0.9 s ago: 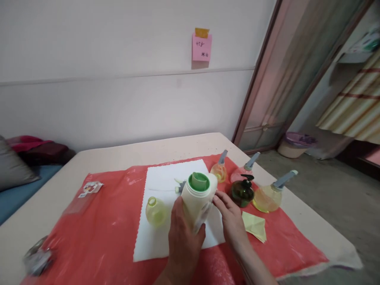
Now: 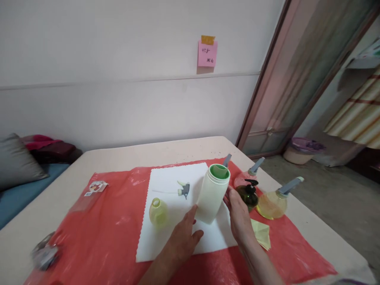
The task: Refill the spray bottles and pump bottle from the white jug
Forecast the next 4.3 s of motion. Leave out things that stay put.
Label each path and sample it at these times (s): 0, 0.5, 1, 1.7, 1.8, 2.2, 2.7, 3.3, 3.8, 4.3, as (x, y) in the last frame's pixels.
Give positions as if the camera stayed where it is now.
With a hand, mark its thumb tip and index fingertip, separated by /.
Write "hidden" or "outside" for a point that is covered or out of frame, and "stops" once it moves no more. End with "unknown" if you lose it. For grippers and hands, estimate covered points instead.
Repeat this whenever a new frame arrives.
small yellow-green spray bottle body: (158, 213) (158, 213) (158, 213) (160, 211) (161, 209) (166, 214) (175, 221) (167, 215) (170, 213) (173, 219)
gray and green spray head with tube: (184, 189) (184, 189) (189, 199) (203, 228) (200, 225) (182, 199) (180, 208) (178, 209) (173, 203) (183, 199)
left hand: (200, 231)/(197, 206) (152, 208)/(141, 199) (139, 207)/(128, 195) (165, 222)/(152, 203) (165, 221)/(152, 202) (166, 224)/(158, 205) (173, 238)/(167, 209) (165, 227)/(158, 205) (167, 230)/(163, 206) (174, 239)/(168, 208)
right hand: (231, 189)/(224, 184) (184, 223)/(178, 212) (176, 191)/(175, 191) (185, 232)/(195, 225) (182, 229)/(192, 225) (174, 209)/(182, 211) (177, 222)/(177, 223) (163, 183)/(164, 210) (169, 195)/(168, 192) (175, 207)/(175, 196)

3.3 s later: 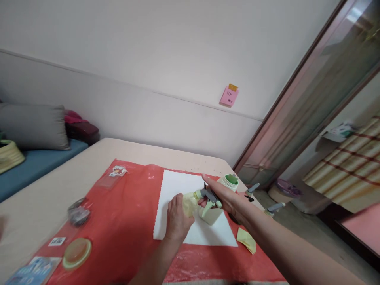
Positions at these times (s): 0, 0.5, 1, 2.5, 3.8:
small yellow-green spray bottle body: (189, 204) (191, 204) (193, 208) (198, 210) (196, 209)
gray and green spray head with tube: (207, 197) (204, 192) (207, 193) (209, 186) (204, 183)
left hand: (186, 213)/(183, 195) (187, 215)/(185, 197) (193, 223)/(189, 200) (201, 223)/(195, 201) (200, 215)/(191, 191)
right hand: (201, 176)/(201, 195) (210, 184)/(202, 184) (205, 196)/(201, 190) (209, 194)/(204, 188) (206, 190)/(201, 186)

